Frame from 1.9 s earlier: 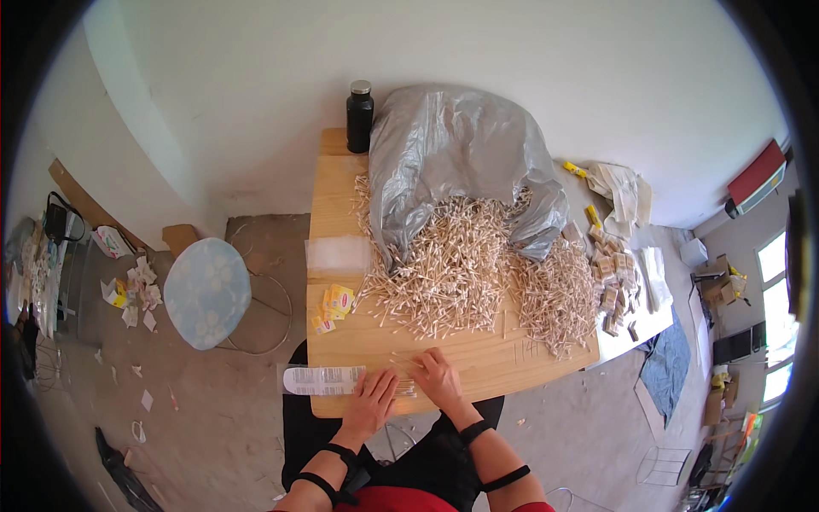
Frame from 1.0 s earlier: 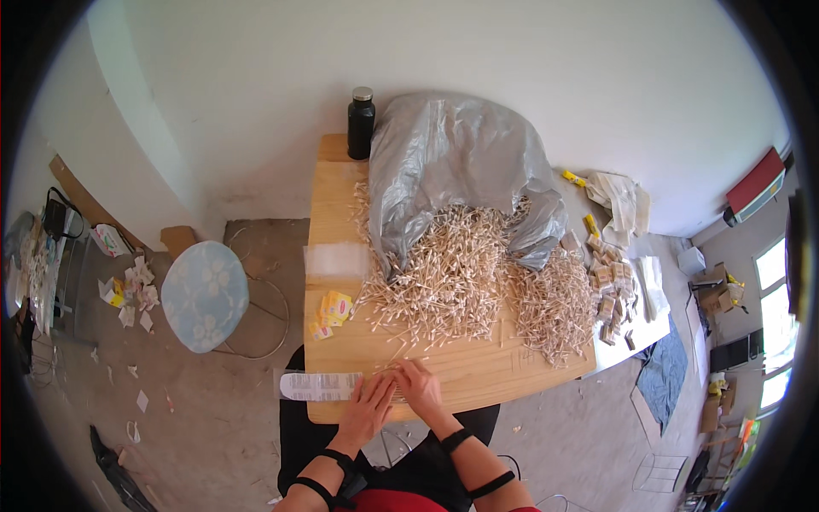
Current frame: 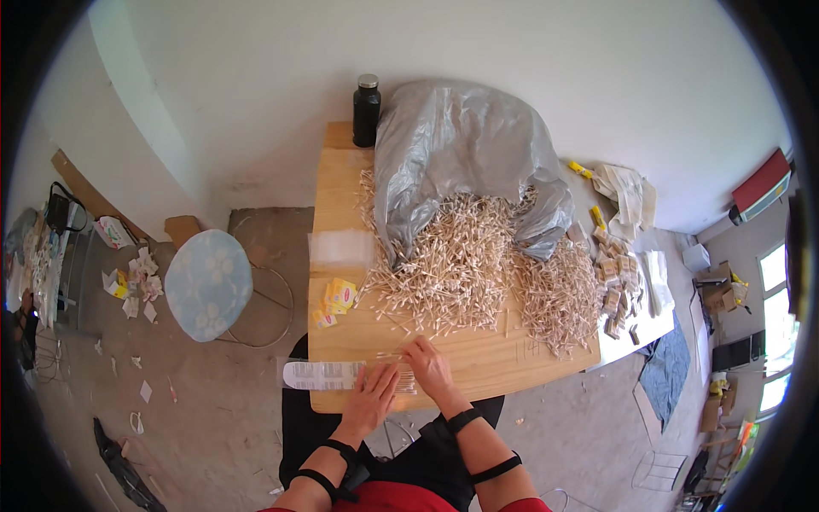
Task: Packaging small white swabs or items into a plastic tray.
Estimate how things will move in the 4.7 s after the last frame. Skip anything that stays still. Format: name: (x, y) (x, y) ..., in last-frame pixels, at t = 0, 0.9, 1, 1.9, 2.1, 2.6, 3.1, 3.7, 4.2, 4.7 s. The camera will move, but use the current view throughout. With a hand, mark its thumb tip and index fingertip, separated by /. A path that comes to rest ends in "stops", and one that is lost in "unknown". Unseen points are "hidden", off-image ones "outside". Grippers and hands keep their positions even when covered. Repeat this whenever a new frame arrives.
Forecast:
bunch of cotton swabs: (399, 379) (401, 378) (402, 378) (402, 378) (398, 378) (396, 375) (392, 383) (389, 380) (387, 376) (349, 375)
left hand: (392, 397)/(395, 374) (392, 398)/(395, 373) (392, 398)/(395, 373) (392, 398)/(394, 373) (392, 399)/(394, 371) (396, 395)/(383, 356) (388, 375)/(372, 347) (388, 390)/(373, 351) (385, 368)/(374, 342) (350, 365)/(342, 344)
right hand: (404, 356)/(405, 352) (419, 357)/(419, 349) (424, 356)/(423, 350) (404, 341)/(405, 336) (419, 348)/(419, 341) (413, 371)/(410, 355) (410, 376)/(408, 362) (411, 373)/(407, 359) (404, 370)/(402, 355) (366, 370)/(361, 355)

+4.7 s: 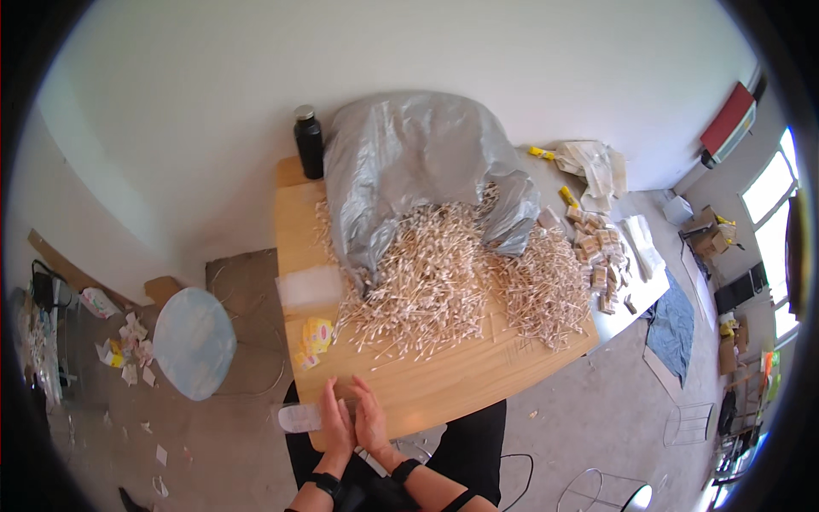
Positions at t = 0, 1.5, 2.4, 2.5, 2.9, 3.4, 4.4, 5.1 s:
left hand: (344, 399)/(333, 380) (349, 425)/(342, 400) (365, 436)/(352, 396) (363, 435)/(352, 396) (357, 429)/(352, 396) stops
right hand: (361, 400)/(354, 386) (373, 426)/(366, 401) (383, 428)/(374, 417) (384, 428)/(374, 417) (383, 426)/(373, 414) (379, 423)/(373, 414) (379, 420)/(373, 404) (377, 419)/(371, 407)

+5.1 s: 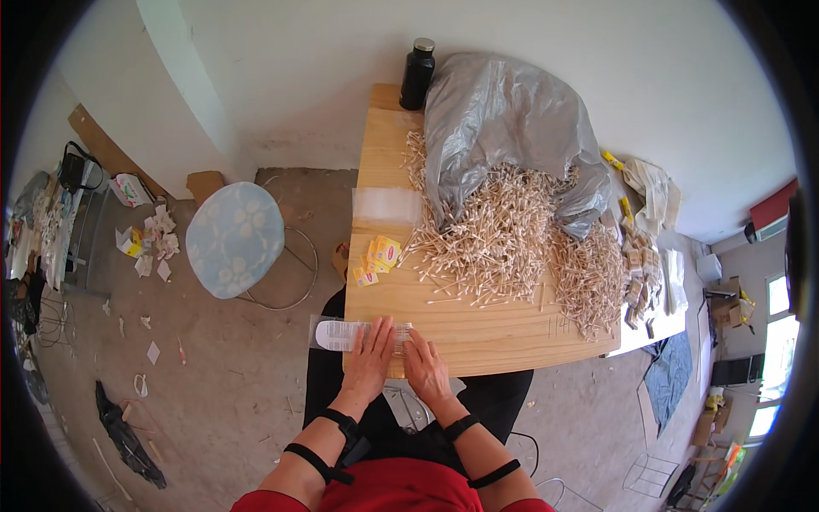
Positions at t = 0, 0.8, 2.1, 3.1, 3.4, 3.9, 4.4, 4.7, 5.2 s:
bunch of cotton swabs: (397, 337) (396, 337) (395, 338) (388, 338) (389, 338) (389, 338) (373, 337) stops
left hand: (383, 358)/(392, 328) (382, 357)/(391, 328) (380, 361)/(389, 328) (383, 355)/(388, 325) (382, 354)/(387, 324) (382, 354)/(386, 325) (359, 350)/(349, 343) (359, 340)/(348, 337) (353, 340)/(341, 336)
right hand: (410, 358)/(408, 344) (407, 342)/(409, 322) (411, 336)/(415, 315) (393, 354)/(395, 326) (391, 354)/(394, 326) stops

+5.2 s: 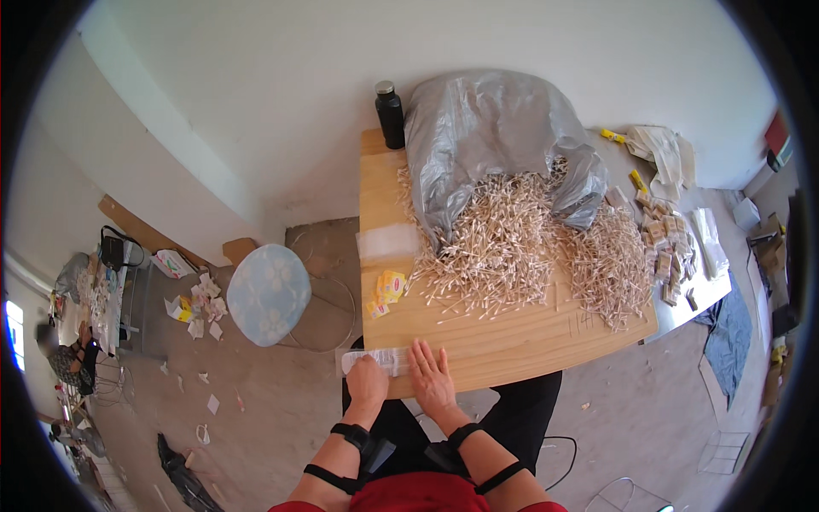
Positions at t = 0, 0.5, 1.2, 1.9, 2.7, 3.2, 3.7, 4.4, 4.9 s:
left hand: (381, 368)/(370, 366) (377, 368)/(372, 371) (368, 383)/(364, 365) (372, 375)/(350, 369) (385, 369)/(367, 363) (383, 374)/(363, 364) (384, 371)/(364, 364) (385, 372)/(367, 366) (372, 374)/(347, 361)
right hand: (413, 374)/(412, 350) (402, 378)/(400, 351) (388, 382)/(389, 352) (408, 386)/(406, 360) (415, 385)/(413, 363) (402, 378)/(400, 371) (401, 378)/(402, 374) (404, 374)/(404, 370) (402, 369)/(400, 358)

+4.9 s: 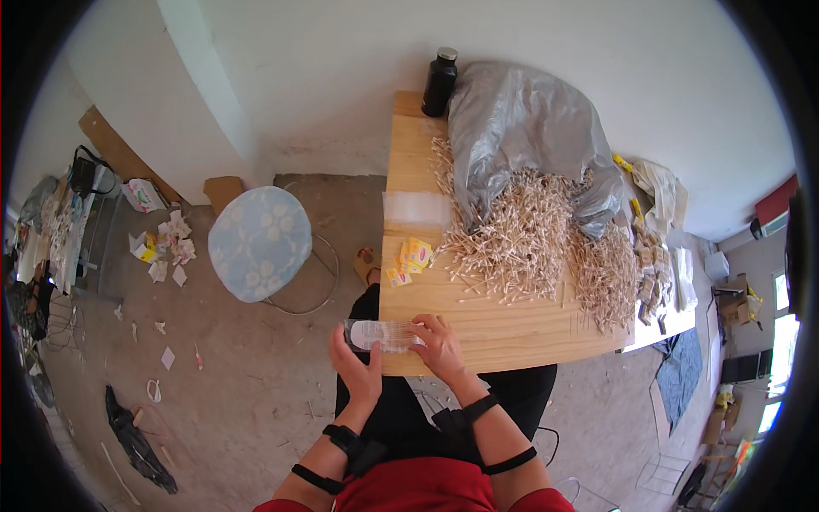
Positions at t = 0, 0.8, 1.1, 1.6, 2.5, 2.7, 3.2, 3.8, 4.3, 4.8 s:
left hand: (377, 346)/(350, 329) (408, 381)/(404, 333) (399, 375)/(391, 332) (392, 372)/(382, 335) (397, 373)/(399, 350) (396, 374)/(400, 351) (393, 372)/(401, 351) (408, 384)/(401, 334) (371, 334)/(359, 325) (365, 327)/(369, 330)
right hand: (410, 344)/(411, 332) (418, 343)/(420, 340) (417, 340)/(419, 339) (415, 354)/(414, 347) (411, 346)/(414, 345) (412, 349)/(413, 347) (415, 355)/(421, 352) (407, 364)/(411, 330) (410, 333)/(408, 311) (419, 331)/(415, 315)

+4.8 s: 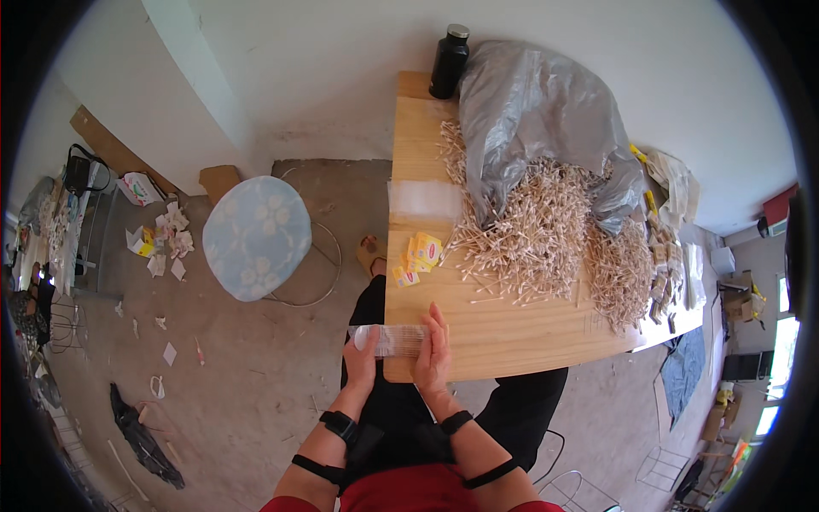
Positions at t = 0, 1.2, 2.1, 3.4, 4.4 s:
left hand: (370, 327)/(373, 329) (398, 384)/(390, 339) (372, 340)/(375, 342) (369, 331)/(370, 335) (344, 364)/(344, 357)
right hand: (427, 333)/(424, 316) (398, 372)/(405, 338) (424, 337)/(426, 315) (394, 362)/(405, 330) (429, 252)/(442, 238)

